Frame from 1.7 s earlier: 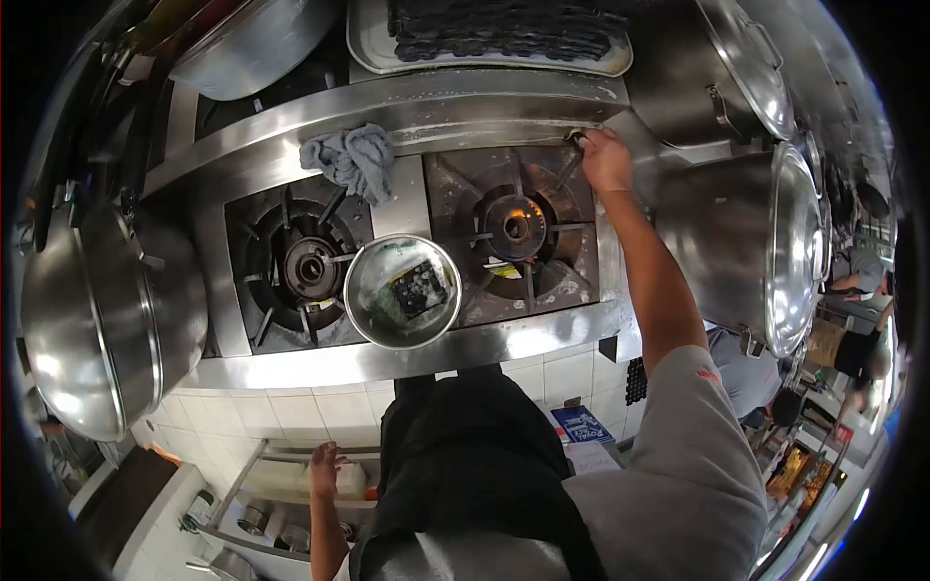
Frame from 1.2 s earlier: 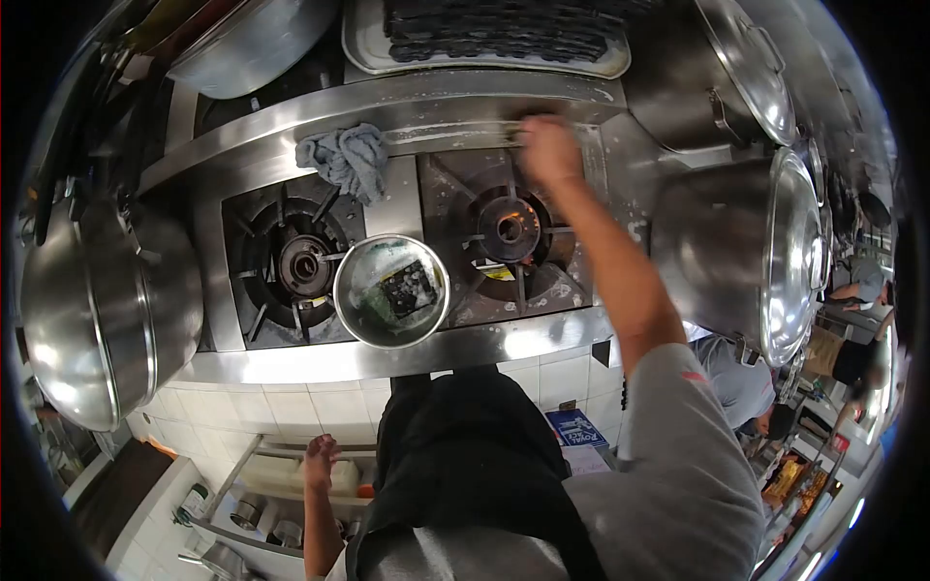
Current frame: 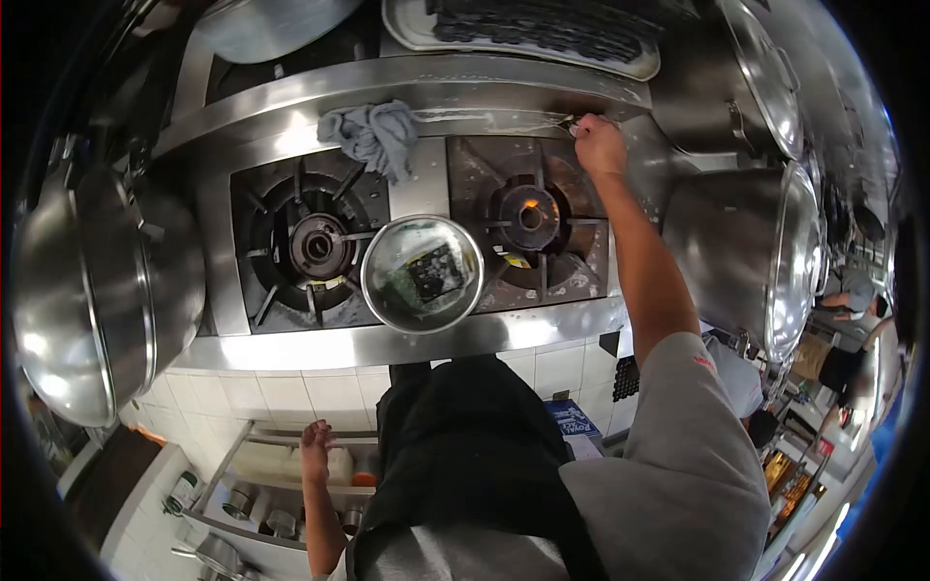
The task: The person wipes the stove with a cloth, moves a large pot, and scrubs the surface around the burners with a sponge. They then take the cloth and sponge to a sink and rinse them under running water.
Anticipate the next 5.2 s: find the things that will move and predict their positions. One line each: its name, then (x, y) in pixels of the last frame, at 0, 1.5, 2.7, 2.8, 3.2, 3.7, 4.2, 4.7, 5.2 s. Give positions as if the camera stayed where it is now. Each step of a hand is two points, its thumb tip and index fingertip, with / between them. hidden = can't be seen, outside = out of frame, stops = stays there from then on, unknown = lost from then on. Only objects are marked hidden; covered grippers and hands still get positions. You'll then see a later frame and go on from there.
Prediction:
small steel pot: (423, 273) (423, 273) (423, 273) (423, 273) (423, 273) (415, 268) (421, 262) (326, 290) (261, 359)
dark and yellow scouring sponge: (574, 125) (484, 125) (573, 128) (599, 130) (429, 127) (395, 258) (401, 248) (561, 128) (606, 115)
left hand: (324, 427)/(326, 425) (333, 440)/(334, 440) (331, 437)/(332, 436) (329, 435)/(329, 432) (371, 362)/(365, 344) (403, 297)/(420, 300) (399, 295)/(419, 295) (308, 333)/(322, 318) (258, 406)/(260, 392)
right hand: (571, 128)/(569, 129) (500, 132)/(495, 124) (564, 145)/(563, 130) (592, 143)/(596, 134) (448, 144)/(450, 143) (407, 277)/(400, 255) (404, 259)/(403, 241) (565, 130)/(562, 125) (588, 63)/(606, 114)

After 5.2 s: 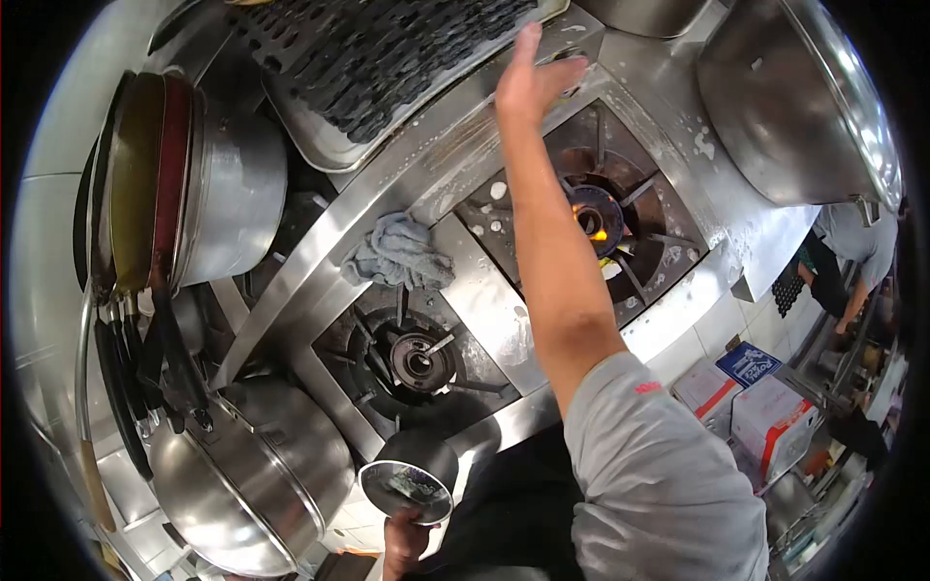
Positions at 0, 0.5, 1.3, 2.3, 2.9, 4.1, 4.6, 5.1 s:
dark and yellow scouring sponge: (564, 76) (540, 90) (590, 43) (548, 78) (461, 157) (580, 75) (514, 115) (568, 73)
right hand: (495, 46)/(566, 72) (488, 48)/(580, 64) (569, 16)/(614, 42) (512, 77)/(560, 74) (387, 147)/(498, 115) (498, 48)/(577, 62) (474, 89)/(547, 87) (515, 61)/(566, 69)

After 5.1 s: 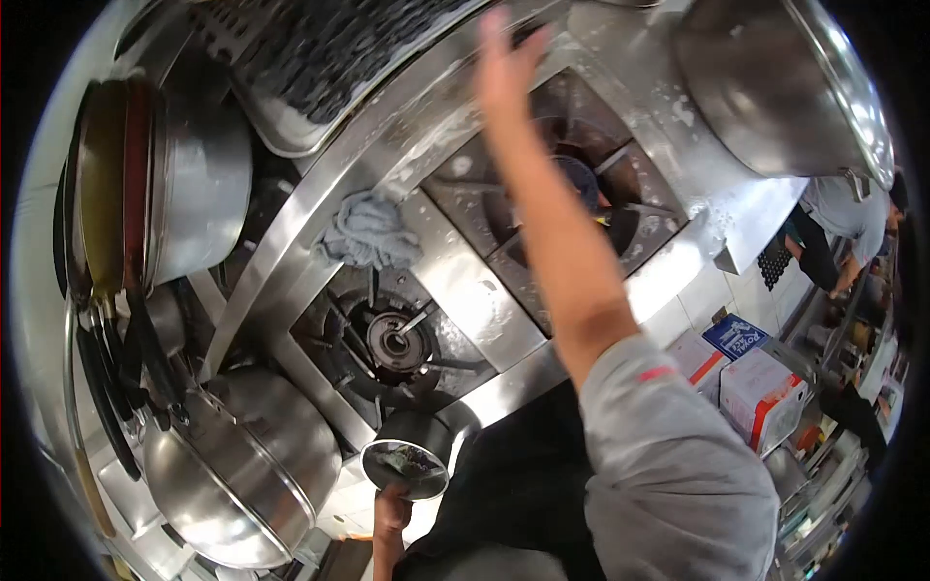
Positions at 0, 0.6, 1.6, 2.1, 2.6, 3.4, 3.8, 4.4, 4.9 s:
small steel pot: (408, 456) (410, 456) (411, 457) (412, 456) (415, 457) (420, 458) (429, 453) stops
dark and yellow scouring sponge: (532, 41) (400, 139) (457, 89) (447, 94) (535, 30) (469, 93) (557, 11) (364, 131) (428, 92)
left hand: (405, 485)/(404, 472) (411, 488)/(412, 484) (407, 490)/(411, 483) (411, 488)/(413, 483) (415, 487)/(413, 483) (413, 486)/(413, 477) (423, 487)/(422, 480) (420, 487)/(422, 477) (427, 490)/(429, 483)
right hand: (474, 30)/(531, 37) (327, 142)/(436, 103) (378, 114)/(469, 82) (358, 140)/(463, 80) (442, 10)/(546, 19) (401, 75)/(498, 66) (514, 31)/(531, 2) (372, 200)/(349, 158) (426, 111)/(413, 87)

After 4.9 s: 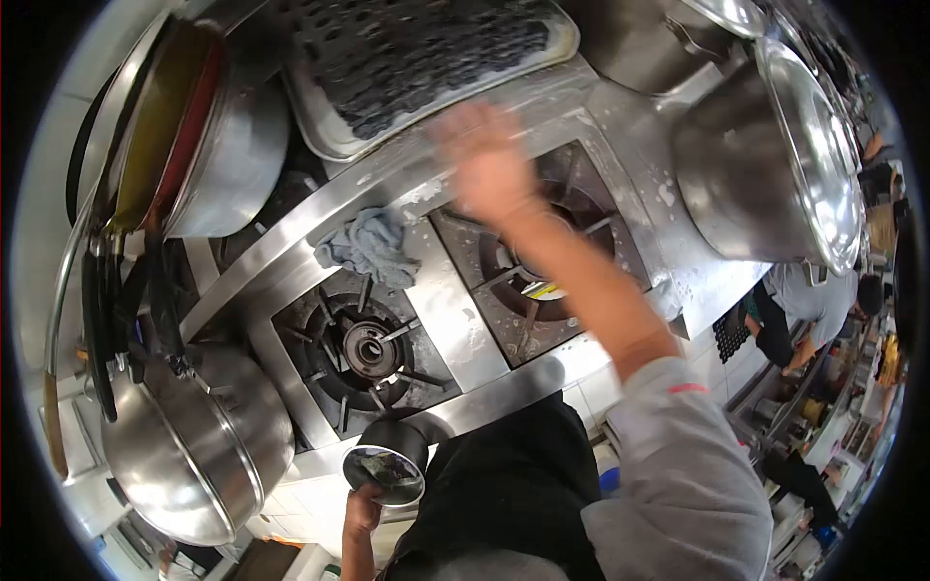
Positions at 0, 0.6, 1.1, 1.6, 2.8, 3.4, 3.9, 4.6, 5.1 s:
small steel pot: (387, 465) (382, 465) (375, 463) (381, 466) (377, 459) (388, 464) (383, 449) (363, 458) (374, 464)
dark and yellow scouring sponge: (463, 139) (526, 125) (560, 108) (554, 114) (419, 172) (463, 166) (401, 196) (524, 118) (580, 123)
left hand: (376, 494)/(379, 488) (371, 492)/(375, 479) (366, 496)/(371, 488) (371, 494)/(372, 488) (363, 494)/(367, 485) (376, 495)/(377, 481) (375, 476)/(370, 470) (354, 488)/(356, 477) (361, 489)/(366, 473)
right hand: (458, 155)/(452, 131) (511, 111)/(543, 110) (489, 87)/(562, 103) (493, 87)/(556, 109) (410, 164)/(423, 167) (469, 177)/(467, 171) (400, 210)/(398, 204) (463, 88)/(539, 118) (566, 120)/(581, 117)

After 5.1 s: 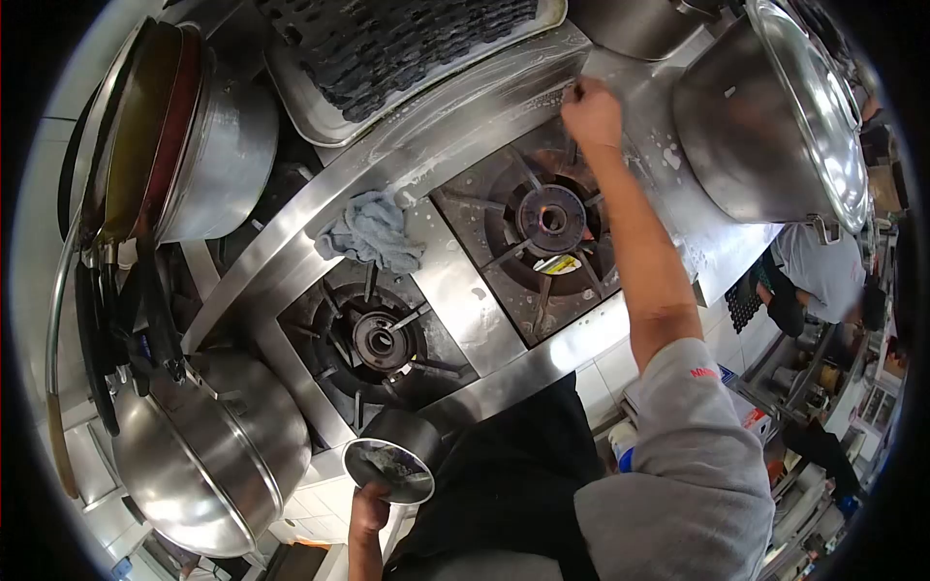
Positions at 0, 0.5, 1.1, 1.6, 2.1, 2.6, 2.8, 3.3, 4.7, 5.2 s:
small steel pot: (392, 459) (394, 443) (412, 444) (494, 444) (509, 453) (477, 475) (467, 476) (461, 464) (484, 467) (503, 462)
dark and yellow scouring sponge: (577, 90) (543, 108) (559, 100) (519, 127) (669, 234) (615, 312) (603, 323) (462, 515) hidden hidden
blue-grey cloth: (372, 231) (372, 231) (372, 231) (372, 231) (372, 231) (372, 231) (372, 231) (372, 231) (468, 97) (570, 61)
left hand: (381, 486)/(385, 469) (384, 479)/(389, 466) (403, 474)/(409, 462) (495, 481)/(493, 475) (511, 490)/(509, 474) (486, 508)/(483, 507) (472, 505)/(473, 505) (457, 492)/(470, 482) (497, 498)/(491, 494) (512, 496)/(508, 488)
right hand: (563, 87)/(577, 85) (520, 121)/(535, 109) (534, 95)/(558, 106) (500, 145)/(511, 123) (656, 264)/(663, 220) (594, 371)/(614, 317) (600, 368)/(603, 327) (496, 523)/(477, 522) (457, 117)/(448, 90) (575, 46)/(598, 43)

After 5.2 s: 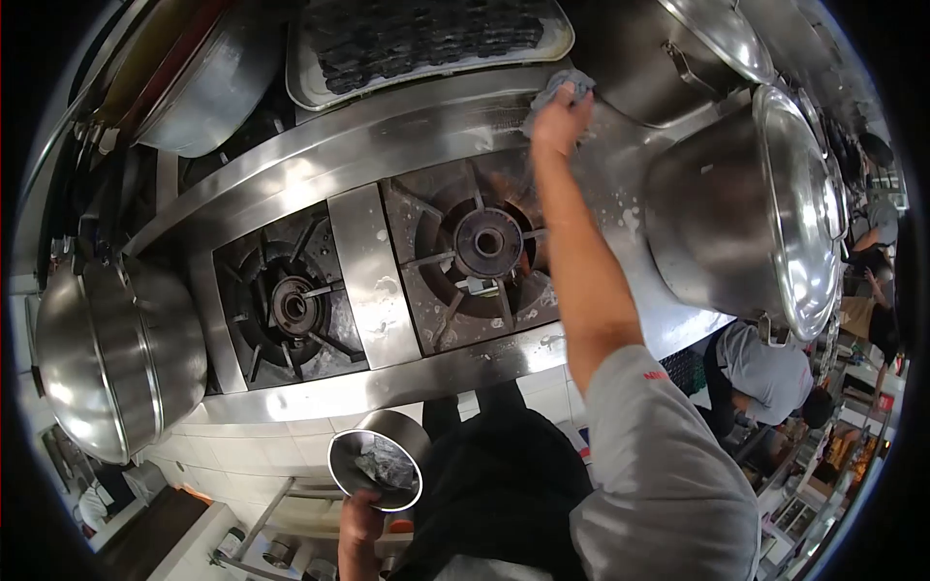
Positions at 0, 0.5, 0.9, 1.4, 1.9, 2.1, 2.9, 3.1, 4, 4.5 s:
small steel pot: (378, 462) (331, 483) (337, 477) (360, 469) (363, 451) (364, 460) (379, 485) (369, 491) (344, 500) (329, 529)
blue-grey cloth: (558, 99) (377, 145) (347, 178) (559, 145) (618, 343) (576, 179) (377, 332) (358, 306) (387, 377) (300, 405)
left hand: (378, 498)/(377, 489) (338, 518)/(339, 509) (338, 513)/(343, 498) (358, 503)/(361, 492) (368, 489)/(364, 480) (368, 497)/(367, 486) (383, 517)/(389, 503) (370, 521)/(378, 509) (347, 526)/(353, 515) (342, 552)/(347, 542)
right hand: (566, 84)/(592, 89) (334, 144)/(364, 148) (337, 199)/(346, 189) (575, 164)/(577, 154) (622, 314)/(627, 314) (583, 146)/(590, 146) (386, 362)/(376, 357) (331, 276)/(331, 264) (369, 393)/(381, 380) (332, 425)/(302, 421)

